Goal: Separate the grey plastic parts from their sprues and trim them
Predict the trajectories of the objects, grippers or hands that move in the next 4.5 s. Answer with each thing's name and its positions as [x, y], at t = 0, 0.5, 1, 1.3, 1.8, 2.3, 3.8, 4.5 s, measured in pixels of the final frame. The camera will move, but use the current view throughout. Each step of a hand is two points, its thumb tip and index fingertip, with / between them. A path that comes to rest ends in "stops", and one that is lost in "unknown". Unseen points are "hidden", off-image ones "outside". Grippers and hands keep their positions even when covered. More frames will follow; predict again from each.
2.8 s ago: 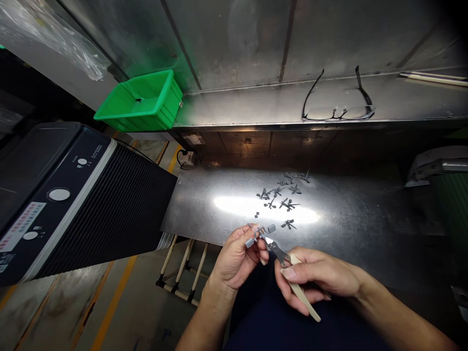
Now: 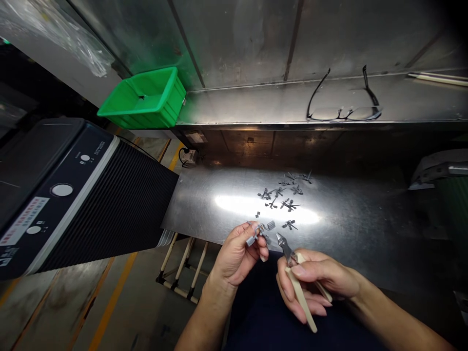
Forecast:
grey plastic sprue with square parts: [261, 232] [261, 233] [262, 236] [263, 236] [264, 237] [263, 235] [265, 237] [267, 240]
left hand: [260, 223]/[260, 232] [258, 231]/[259, 232] [261, 232]/[262, 235] [263, 234]/[263, 234] [264, 234]/[264, 236] [262, 231]/[263, 232] [264, 233]/[265, 236] [268, 235]/[270, 238]
right hand: [290, 269]/[290, 297] [287, 274]/[285, 307] [287, 275]/[282, 311] [287, 276]/[283, 314] [287, 274]/[289, 310] [286, 270]/[296, 296] [289, 269]/[287, 308] [287, 268]/[287, 310]

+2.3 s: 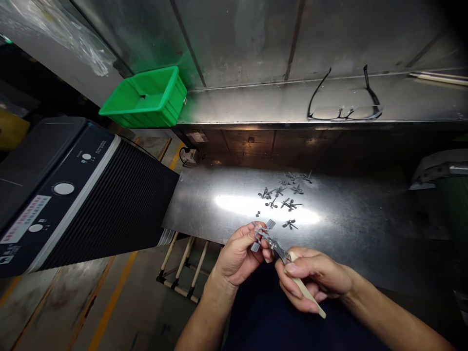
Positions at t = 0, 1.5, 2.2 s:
right hand: [286, 268]/[296, 293] [289, 267]/[287, 305] [287, 266]/[288, 307]

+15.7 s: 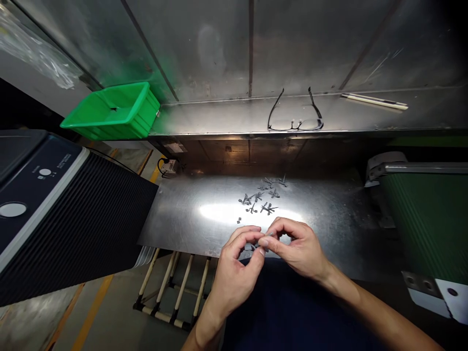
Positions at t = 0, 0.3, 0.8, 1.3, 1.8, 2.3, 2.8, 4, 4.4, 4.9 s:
cream-handled cutting pliers: [254, 236] [254, 236] [255, 237] [271, 232] [269, 246] [271, 244] [269, 241] [265, 245] [267, 241] [269, 241]
grey plastic sprue with square parts: [257, 247] [246, 234] [240, 251] [243, 252] [241, 255] [244, 256] [245, 253] [252, 250] [244, 252] [244, 252]
left hand: [261, 247]/[265, 240] [246, 240]/[246, 242] [235, 245]/[237, 234] [240, 242]/[240, 240] [241, 243]/[238, 240] [243, 240]/[238, 237] [245, 242]/[241, 237] [250, 243]/[246, 237] [240, 239]/[236, 234] [239, 240]/[236, 235]
right hand: [260, 240]/[269, 243] [256, 224]/[255, 226] [257, 242]/[258, 235] [271, 239]/[262, 231] [268, 257]/[255, 236] [262, 244]/[252, 250] [267, 245]/[252, 227] [267, 253]/[250, 237] [273, 240]/[252, 246] [273, 232]/[253, 242]

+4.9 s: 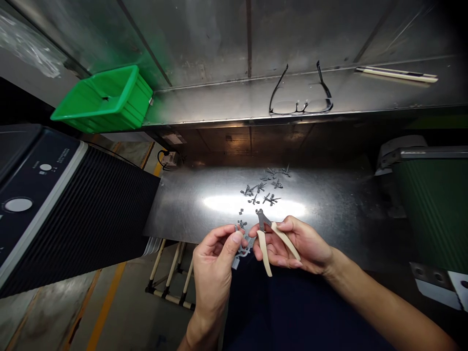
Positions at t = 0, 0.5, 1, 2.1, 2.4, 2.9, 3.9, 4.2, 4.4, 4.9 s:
cream-handled cutting pliers: [270, 235] [265, 233] [263, 232] [260, 234] [259, 234] [263, 231] [264, 233] stops
grey plastic sprue with square parts: [243, 247] [241, 237] [241, 234] [245, 241] [244, 241] [244, 239] [247, 242] stops
left hand: [238, 235]/[234, 229] [237, 234]/[235, 227] [237, 235]/[236, 228] [242, 235]/[239, 228] [243, 233]/[240, 227] [241, 232]/[242, 227] [242, 233]/[241, 227] [243, 233]/[243, 227] [243, 234]/[243, 227] [248, 234]/[244, 226]
right hand: [274, 225]/[253, 236] [264, 241]/[253, 214] [263, 240]/[254, 213] [263, 242]/[252, 223] [262, 242]/[252, 229] [265, 237]/[251, 220] [265, 237]/[254, 212] [266, 237]/[254, 212] [266, 237]/[255, 214] [265, 239]/[254, 225]

